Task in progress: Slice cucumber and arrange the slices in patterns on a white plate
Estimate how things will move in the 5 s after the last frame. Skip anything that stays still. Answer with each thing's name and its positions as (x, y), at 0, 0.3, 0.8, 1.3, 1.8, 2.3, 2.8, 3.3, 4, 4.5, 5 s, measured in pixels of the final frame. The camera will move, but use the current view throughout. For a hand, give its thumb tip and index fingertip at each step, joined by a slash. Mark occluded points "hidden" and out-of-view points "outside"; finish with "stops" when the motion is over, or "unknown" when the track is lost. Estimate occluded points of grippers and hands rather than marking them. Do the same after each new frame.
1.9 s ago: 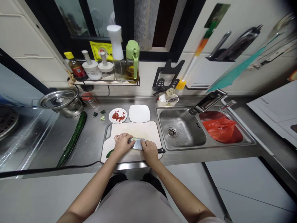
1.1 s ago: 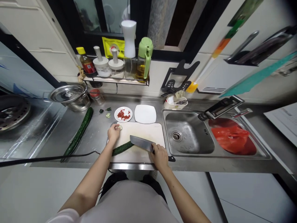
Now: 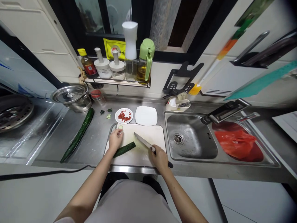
kitchen knife with black handle: (148, 146) (144, 144) (139, 144) (137, 145) (136, 144) (134, 141) (138, 150) (137, 148) (135, 144) (135, 143) (138, 149)
left hand: (122, 133)/(122, 131) (130, 144)/(131, 143) (132, 147)/(134, 144) stops
right hand: (153, 149)/(152, 147) (146, 149)/(146, 151) (143, 152)/(142, 151) (142, 153)/(142, 152) (141, 153)/(141, 152) (138, 149)/(137, 148) (142, 157)/(141, 156) (141, 155)/(140, 155) (139, 152)/(138, 151) (140, 151)/(138, 150) (144, 157)/(142, 155)

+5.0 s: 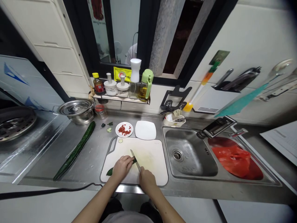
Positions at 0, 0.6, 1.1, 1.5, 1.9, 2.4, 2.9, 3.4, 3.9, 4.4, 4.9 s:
kitchen knife with black handle: (138, 164) (138, 164) (134, 157) (134, 158) (138, 165) (141, 171) (145, 166) (145, 165) (145, 166) (149, 161) (150, 160)
partly cut cucumber: (122, 167) (121, 166) (122, 166) (122, 168) (122, 169) (123, 169) (123, 168) (117, 173) (123, 162) stops
round cucumber slice: hidden hidden hidden hidden hidden hidden (140, 158) (139, 156) (137, 158) (123, 144) (122, 141)
left hand: (132, 161)/(135, 159) (132, 161)/(135, 159) (132, 161)/(135, 159) (132, 161)/(135, 159) (132, 162)/(134, 159) (132, 161)/(134, 159) (130, 160)/(131, 158) (135, 158)/(135, 153) (138, 157)/(138, 156) (122, 144)/(122, 143) (121, 141)/(120, 140)
right hand: (143, 173)/(141, 171) (143, 173)/(141, 171) (139, 166)/(137, 164) (138, 164)/(137, 163) (142, 173)/(140, 171) (147, 178)/(145, 176) (150, 171)/(148, 168) (147, 171)/(147, 160) (145, 171)/(145, 161) (153, 169)/(153, 160) (154, 167)/(154, 160)

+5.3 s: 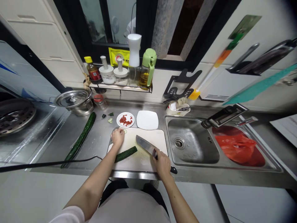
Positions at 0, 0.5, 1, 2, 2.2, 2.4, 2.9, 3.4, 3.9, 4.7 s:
kitchen knife with black handle: (151, 149) (150, 149) (148, 149) (140, 150) (139, 151) (139, 152) (142, 158) (139, 153) (138, 152) (136, 149)
partly cut cucumber: (125, 154) (125, 154) (125, 154) (126, 164) (126, 164) (126, 163) (125, 163) (128, 162) stops
left hand: (123, 132)/(123, 131) (122, 131)/(123, 131) (122, 137)/(122, 136) (133, 152)/(135, 149) stops
right hand: (155, 156)/(155, 149) (154, 156)/(154, 150) (151, 153)/(150, 152) (145, 158)/(144, 158) (144, 159)/(143, 158) (144, 159)/(143, 159) (147, 166)/(146, 165) (144, 160)/(143, 159) (143, 159)/(141, 158) (140, 156)/(139, 155)

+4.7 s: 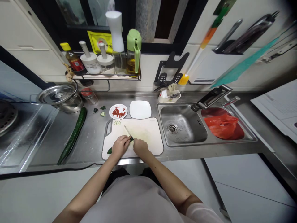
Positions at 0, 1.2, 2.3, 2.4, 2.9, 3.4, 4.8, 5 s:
kitchen knife with black handle: (132, 138) (131, 136) (133, 139) (132, 137) (131, 134) (137, 135) (142, 140) (142, 141)
partly cut cucumber: (121, 146) (121, 145) (120, 145) (120, 145) (120, 145) (120, 145) (111, 149) (120, 143)
left hand: (129, 140)/(131, 137) (129, 140)/(131, 137) (129, 140)/(131, 137) (129, 140)/(131, 137) (129, 140)/(132, 137) (129, 139)/(131, 137) (131, 134)/(131, 132) (132, 135)/(132, 134)
right hand: (136, 143)/(135, 142) (134, 141)/(134, 140) (138, 144)/(137, 144) (137, 143)/(136, 142) (135, 140)/(134, 139) (140, 139)/(140, 139) (142, 145)/(141, 137) (143, 146)/(142, 138)

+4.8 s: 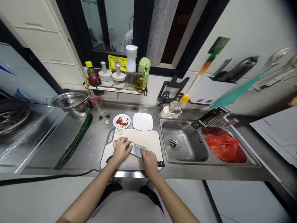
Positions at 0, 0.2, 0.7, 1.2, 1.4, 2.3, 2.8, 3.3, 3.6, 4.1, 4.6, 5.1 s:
kitchen knife with black handle: (142, 152) (141, 153) (142, 149) (145, 149) (145, 148) (144, 149) (140, 150) (136, 152) (136, 152) (136, 152) (134, 150) (135, 154)
partly cut cucumber: (111, 158) (121, 153) (121, 153) (121, 153) (121, 153) (121, 153) (121, 154) stops
round cucumber slice: (132, 144) (132, 145) (125, 139) (122, 132) stops
left hand: (132, 145)/(132, 142) (132, 146)/(133, 144) (125, 139)/(125, 137) (122, 132)/(121, 131) (121, 131)/(121, 131) (111, 132)/(111, 131) (127, 149)/(129, 147) (128, 153)/(131, 149) stops
right hand: (142, 157)/(141, 149) (143, 158)/(142, 150) (146, 157)/(146, 149) (148, 155)/(148, 148) (148, 155)/(148, 148) (146, 152)/(146, 150) (142, 153)/(143, 154) (139, 157)/(139, 157) (139, 156)/(139, 157) (139, 158)/(139, 158) (137, 156)/(137, 156) (139, 161)/(138, 160)

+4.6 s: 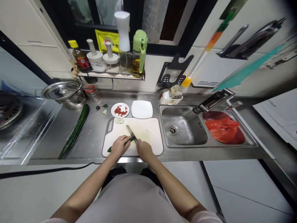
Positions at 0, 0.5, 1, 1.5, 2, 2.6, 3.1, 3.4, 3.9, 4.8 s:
kitchen knife with black handle: (135, 138) (136, 141) (136, 142) (137, 144) (136, 143) (133, 138) (135, 141) (136, 142) (133, 137) (136, 142)
right hand: (138, 143)/(138, 143) (140, 148)/(139, 147) (141, 148)/(139, 148) (142, 151)/(141, 150) (140, 148)/(139, 147) (137, 144)/(136, 143) (140, 148)/(138, 147) (141, 149)/(139, 148) (138, 144)/(136, 143) (140, 148)/(139, 147)

